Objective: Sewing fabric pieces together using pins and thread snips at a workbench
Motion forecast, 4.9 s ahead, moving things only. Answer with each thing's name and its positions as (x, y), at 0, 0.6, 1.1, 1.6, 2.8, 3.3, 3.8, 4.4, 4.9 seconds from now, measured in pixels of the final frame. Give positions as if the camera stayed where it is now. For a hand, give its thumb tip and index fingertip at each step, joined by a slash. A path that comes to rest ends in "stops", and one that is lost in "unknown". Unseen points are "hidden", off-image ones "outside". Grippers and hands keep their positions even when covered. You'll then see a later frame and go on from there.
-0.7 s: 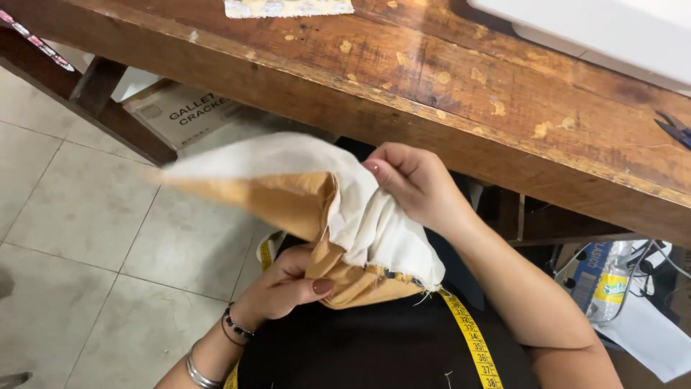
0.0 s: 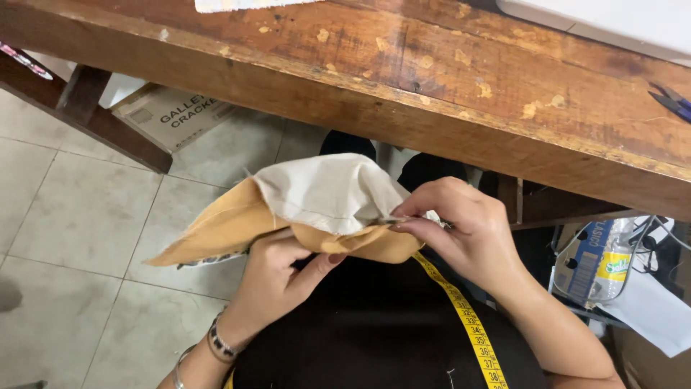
tan and white layered fabric piece: (308, 211) (340, 227) (350, 227) (361, 230) (357, 222) (352, 230) (350, 232) (355, 228) (360, 229)
left hand: (338, 255)/(322, 276) (380, 257)/(390, 234) (393, 261)/(394, 260) (395, 276)/(386, 281) (401, 268)/(392, 249) (389, 258)/(391, 255) (417, 297)/(403, 275) (417, 275)/(409, 266) (394, 266)/(393, 257)
right hand: (398, 224)/(403, 215) (436, 254)/(451, 238) (455, 275)/(465, 237) (431, 290)/(423, 269) (439, 242)/(432, 253) (446, 270)/(436, 253) (477, 242)/(467, 245) (444, 283)/(452, 278) (464, 263)/(465, 262)

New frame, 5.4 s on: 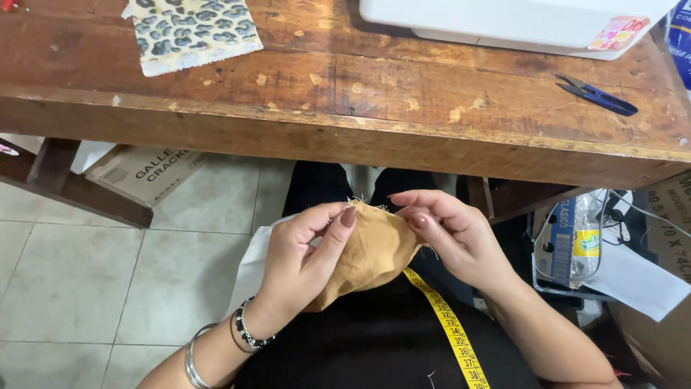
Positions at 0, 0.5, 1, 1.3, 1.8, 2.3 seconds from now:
tan and white layered fabric piece: (351, 254) (295, 204) (299, 190) (301, 195) (331, 204) (339, 212)
left hand: (351, 216)/(361, 214) (220, 131)/(221, 114) (138, 81)/(148, 75) (151, 88)/(158, 77) (218, 219)/(224, 208) (316, 256)/(324, 260)
right hand: (415, 219)/(396, 198) (379, 201)/(376, 197) (406, 168)/(402, 173) (402, 167)/(404, 172) (415, 168)/(418, 170) (427, 191)/(429, 195)

